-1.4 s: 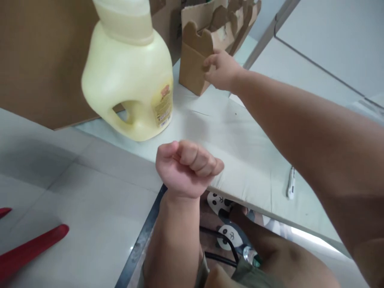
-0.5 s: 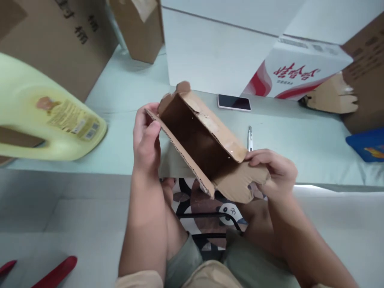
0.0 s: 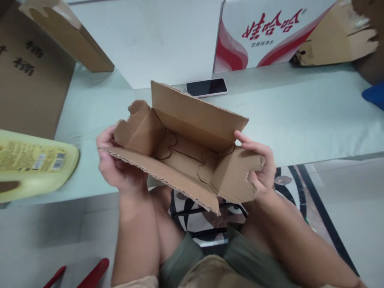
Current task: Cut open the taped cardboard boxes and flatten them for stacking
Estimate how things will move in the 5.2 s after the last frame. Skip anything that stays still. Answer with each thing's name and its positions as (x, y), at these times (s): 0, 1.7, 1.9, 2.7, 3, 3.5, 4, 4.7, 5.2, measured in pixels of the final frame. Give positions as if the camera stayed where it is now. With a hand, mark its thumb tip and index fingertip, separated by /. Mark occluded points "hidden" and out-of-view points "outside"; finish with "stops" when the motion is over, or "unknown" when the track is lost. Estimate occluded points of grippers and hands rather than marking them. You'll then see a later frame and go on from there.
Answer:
small brown cardboard box: (183, 152) (182, 142) (174, 110) (194, 115) (178, 125) (178, 127) (189, 130) (191, 129) (189, 127)
white utility knife: (230, 132) (230, 132) (230, 132) (230, 132) (230, 132) (230, 132) (230, 132) (227, 133) (238, 176)
left hand: (65, 159)/(121, 134) (132, 146)/(135, 131) (125, 144)/(129, 137) (184, 147)/(186, 159) (156, 149)/(154, 137) (178, 162)/(176, 145) (198, 175)/(188, 156) (198, 172)/(192, 151) (199, 172)/(194, 149)
right hand: (247, 170)/(240, 149) (243, 147)/(234, 131) (216, 154)/(202, 147) (221, 168)/(221, 143) (207, 177)/(204, 157) (208, 178)/(204, 156) (214, 176)/(210, 163) (220, 145)/(224, 138) (223, 174)/(244, 185)

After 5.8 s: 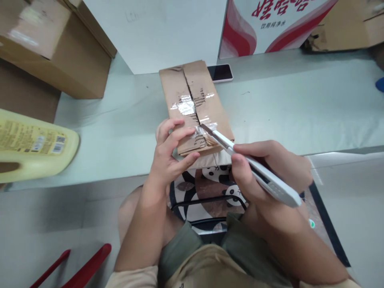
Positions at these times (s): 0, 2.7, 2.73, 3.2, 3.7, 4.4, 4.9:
small brown cardboard box: (195, 108) (192, 106) (191, 105) (171, 94) (173, 91) (175, 90) (161, 97)
white utility knife: (252, 166) hidden hidden (228, 134) (231, 125) (236, 112) (236, 112)
left hand: (198, 155)/(194, 131) (196, 149)/(188, 127) (193, 148)/(185, 126) (167, 147)/(138, 113) (145, 130)/(139, 115) (154, 131)/(143, 115) (139, 129)/(121, 118)

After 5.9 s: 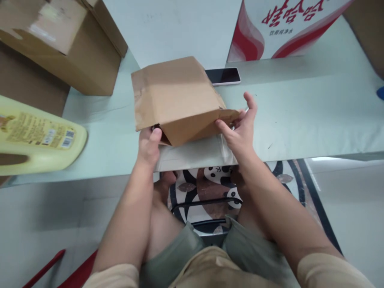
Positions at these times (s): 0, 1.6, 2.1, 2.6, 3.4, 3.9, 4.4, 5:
small brown cardboard box: (179, 102) (177, 128) (202, 168) (195, 156) (168, 102) (220, 71) outside hidden
right hand: (218, 118)/(240, 89) (267, 104)/(242, 118) (232, 131)/(228, 138) (245, 111)/(235, 121) (257, 101)/(241, 115) (260, 119)/(256, 120) outside (301, 106)/(303, 104)

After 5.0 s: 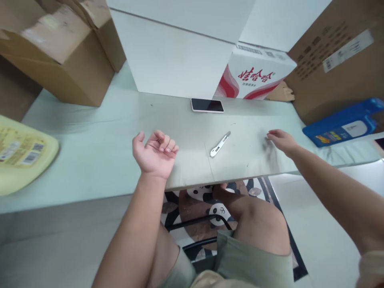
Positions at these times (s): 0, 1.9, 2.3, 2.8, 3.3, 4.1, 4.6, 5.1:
small brown cardboard box: (65, 60) (187, 156) (195, 144) (190, 151) (193, 153) (194, 153) (201, 154) (193, 154)
right hand: (266, 136)/(267, 134) (230, 174)/(236, 175) (228, 165)/(246, 145) (231, 171)/(223, 157) (235, 176)/(225, 160) (236, 171)/(228, 160) (231, 168)/(227, 160) (231, 169)/(228, 160)

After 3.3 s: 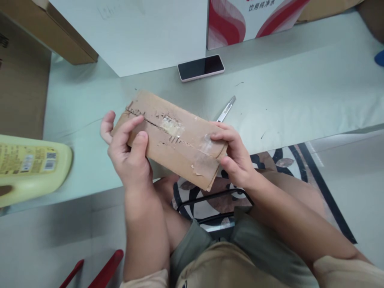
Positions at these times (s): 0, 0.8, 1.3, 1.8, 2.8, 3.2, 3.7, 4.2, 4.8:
small brown cardboard box: (173, 138) (176, 137) (177, 139) (177, 139) (177, 140) (166, 144) (161, 150) (181, 123) (170, 141)
right hand: (221, 162)/(211, 141) (223, 156)/(215, 140) (219, 151)/(216, 139) (218, 152)/(216, 140) (235, 158)/(214, 128) (214, 134)/(204, 136) (215, 133)/(199, 142) (246, 139)/(217, 113) (209, 180)/(193, 151)

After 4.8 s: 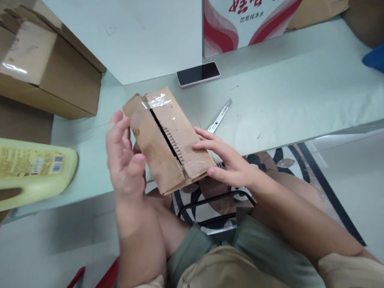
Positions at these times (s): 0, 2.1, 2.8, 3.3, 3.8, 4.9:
small brown cardboard box: (169, 142) (167, 150) (167, 151) (167, 152) (169, 153) (184, 157)
left hand: (151, 159)/(134, 122) (141, 143)/(139, 138) (143, 141)/(129, 130) (147, 145)/(134, 122) (152, 149)/(135, 120) (166, 150)/(150, 119)
right hand: (205, 177)/(190, 150) (211, 169)/(198, 153) (212, 170)/(197, 154) (211, 170)/(197, 157) (210, 172)/(194, 153) (204, 175)/(198, 149)

